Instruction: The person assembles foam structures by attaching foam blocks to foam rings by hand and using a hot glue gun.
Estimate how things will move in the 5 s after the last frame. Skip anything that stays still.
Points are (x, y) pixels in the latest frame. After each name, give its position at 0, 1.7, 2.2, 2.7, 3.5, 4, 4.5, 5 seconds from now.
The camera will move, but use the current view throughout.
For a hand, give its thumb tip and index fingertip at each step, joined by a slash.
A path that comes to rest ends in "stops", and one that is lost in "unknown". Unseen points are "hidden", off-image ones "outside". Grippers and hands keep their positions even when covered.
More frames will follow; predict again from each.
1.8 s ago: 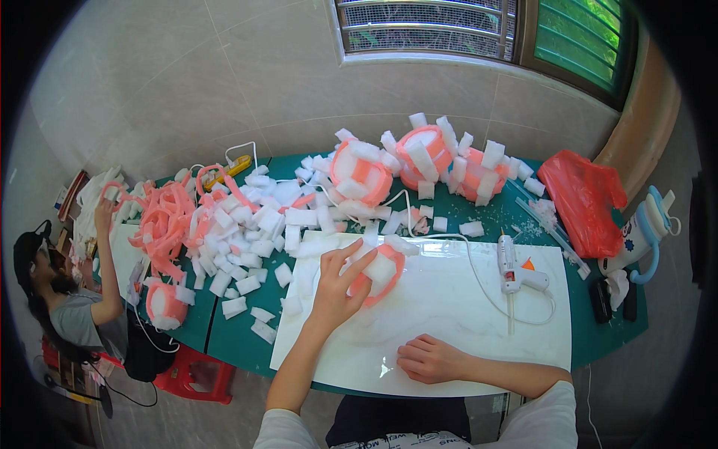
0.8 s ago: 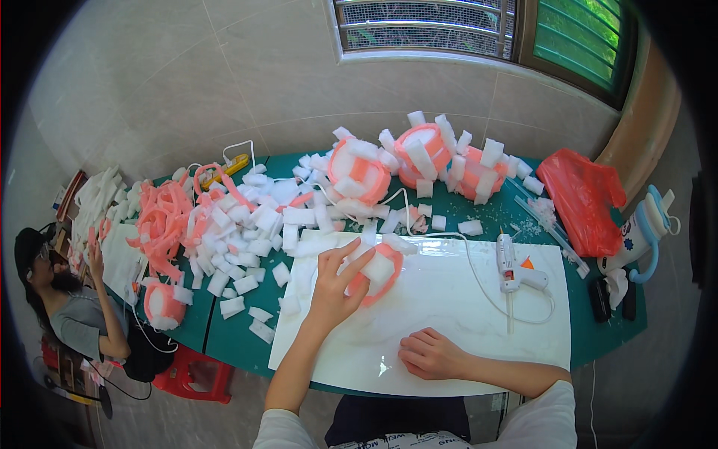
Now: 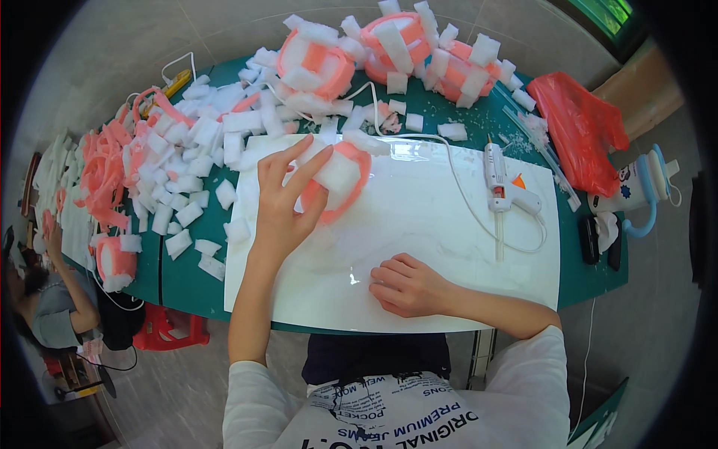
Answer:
right hand: (384, 296)/(380, 289) (386, 277)/(385, 272) (392, 265)/(391, 255) (393, 263)/(390, 254) (386, 288)/(379, 282) (386, 312)/(382, 310) stops

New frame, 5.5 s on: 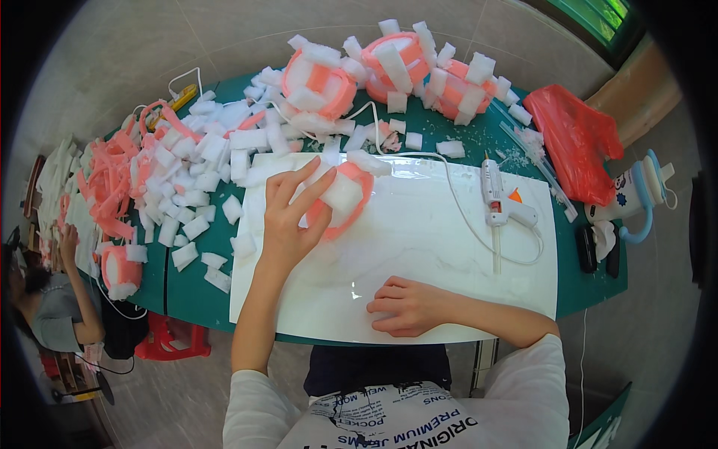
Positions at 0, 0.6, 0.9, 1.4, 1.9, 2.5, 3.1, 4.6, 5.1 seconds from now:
pink foam ring with white foam blocks: (339, 199) (347, 197) (342, 198) (336, 192) (343, 198) (339, 198) (370, 176) (347, 189) (374, 184)
left hand: (321, 211)/(334, 175) (329, 209)/(342, 177) (334, 208)/(345, 176) (346, 207)/(344, 193) (344, 215)/(351, 189) (343, 219)/(352, 192) (321, 208)/(317, 189) (329, 194)/(343, 180) (357, 183)/(378, 155)
right hand: (388, 329)/(382, 326) (397, 275)/(389, 269) (381, 205)/(372, 191) (343, 198)/(338, 180) (347, 212)/(338, 185) (353, 214)/(344, 185) (404, 171)/(399, 130) (380, 228)/(382, 192) (390, 234)/(394, 223)

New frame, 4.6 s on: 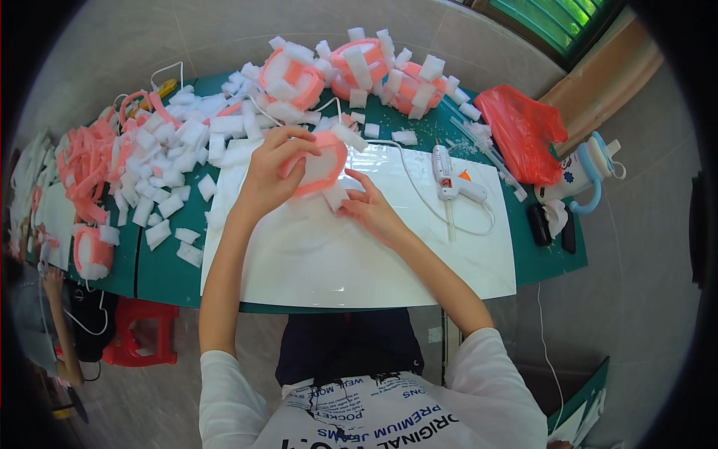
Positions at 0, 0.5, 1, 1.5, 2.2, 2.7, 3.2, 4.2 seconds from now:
pink foam ring with white foam blocks: (314, 165) (338, 156) stops
white hot glue gun: (451, 181) (451, 181) (448, 179) (457, 174) (441, 141) (431, 145) (439, 147) (458, 174)
left hand: (299, 164)/(313, 150) (324, 156)/(343, 131) (318, 164)/(321, 118) (325, 165)/(317, 144) (327, 163)/(320, 143) (329, 163)/(321, 143) (328, 165)/(320, 144) (335, 164)/(329, 140)
right hand: (343, 203)/(344, 174) (351, 207)/(355, 198) (468, 201)/(463, 170) (475, 194)/(468, 172) (447, 166)/(428, 159) (433, 162)/(417, 174) (437, 168)/(420, 177) (471, 195)/(466, 167)

